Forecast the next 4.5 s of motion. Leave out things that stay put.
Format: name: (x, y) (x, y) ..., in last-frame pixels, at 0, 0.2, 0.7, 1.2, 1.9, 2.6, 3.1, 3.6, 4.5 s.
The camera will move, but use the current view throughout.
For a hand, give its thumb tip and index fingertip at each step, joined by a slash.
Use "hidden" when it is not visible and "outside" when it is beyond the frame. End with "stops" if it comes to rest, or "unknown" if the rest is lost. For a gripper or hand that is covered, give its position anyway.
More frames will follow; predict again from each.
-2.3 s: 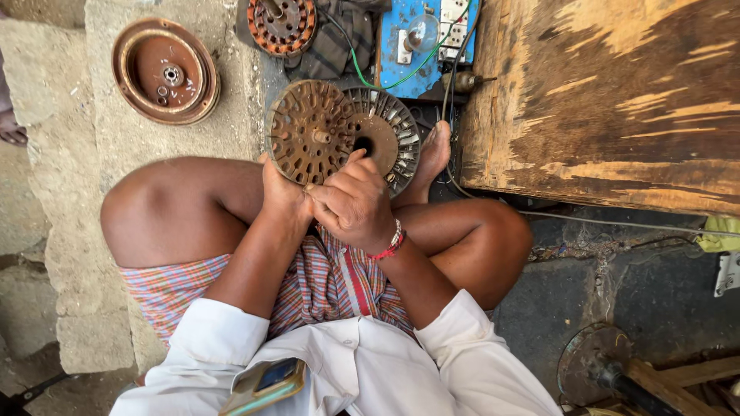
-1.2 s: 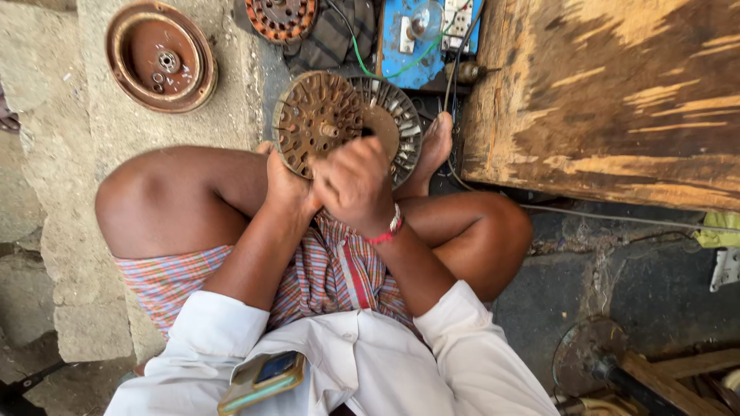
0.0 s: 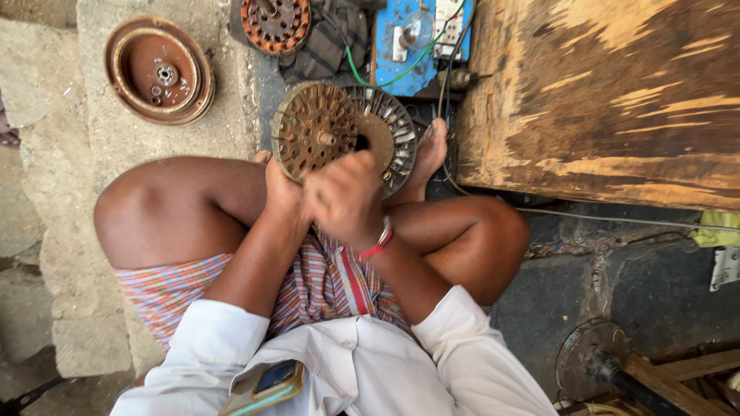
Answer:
rusty slotted fan stator core: (317, 133) (314, 133) (314, 133) (317, 132) (305, 124) (339, 161) (356, 173) (310, 135) (330, 143)
left hand: (287, 140)/(314, 135) (283, 138)/(308, 132) (287, 139)/(309, 131) (290, 135)/(309, 128) (279, 133)/(303, 121) (277, 164)/(336, 138) (302, 175)/(353, 156) (280, 130)/(315, 113) (305, 132)/(331, 125)
right hand: (306, 182)/(312, 183) (311, 176)/(313, 173) (309, 190)/(309, 185) (316, 179)/(315, 174) (315, 183)/(315, 177) (448, 157)/(451, 157) (445, 158)/(448, 158) (376, 138)/(375, 135) (348, 135)/(349, 130)

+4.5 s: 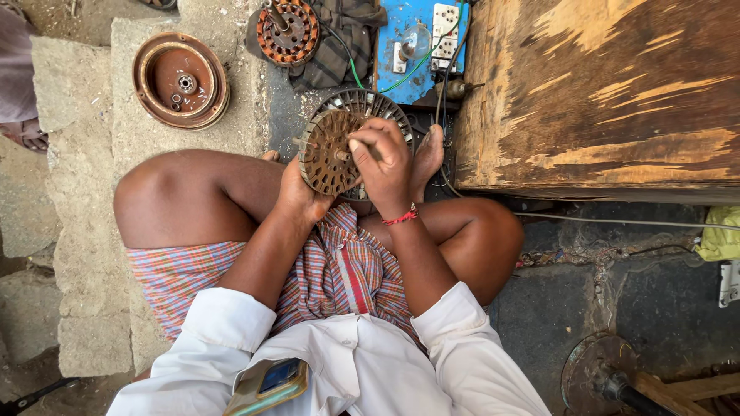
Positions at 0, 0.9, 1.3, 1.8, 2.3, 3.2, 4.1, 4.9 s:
rusty slotted fan stator core: (335, 153) (400, 157) (386, 150) (370, 138) (376, 135) stops
left hand: (312, 141)/(337, 136) (364, 129)/(400, 135) (356, 149)/(373, 145) (339, 151)/(324, 134) (375, 181)/(359, 113) (382, 180)/(368, 118) stops
right hand: (351, 142)/(352, 137) (425, 109)/(426, 104) (415, 97)/(415, 93) (418, 98)/(417, 94) (387, 152)/(387, 152) (402, 164)/(401, 165) (395, 178)/(390, 173) (398, 166)/(392, 166)

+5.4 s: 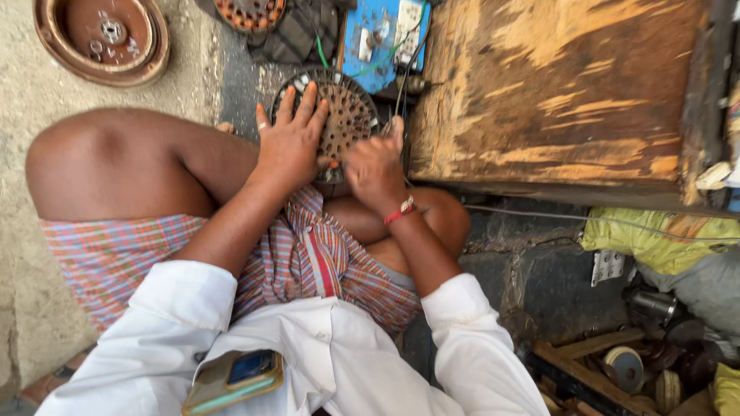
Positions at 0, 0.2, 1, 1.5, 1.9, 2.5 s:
rusty slotted fan stator core: (336, 121) (335, 121) (333, 124) (331, 132) (331, 138) (329, 139)
left hand: (330, 167)/(323, 101) (329, 166)/(323, 100) (326, 167)/(320, 102) (322, 178)/(317, 112) (322, 186)/(315, 118) (319, 185)/(315, 118)
right hand: (351, 159)/(346, 156) (351, 154)/(347, 153) (348, 161)/(346, 162) (350, 161)/(345, 163) (341, 175)/(335, 173) (346, 179)/(340, 181)

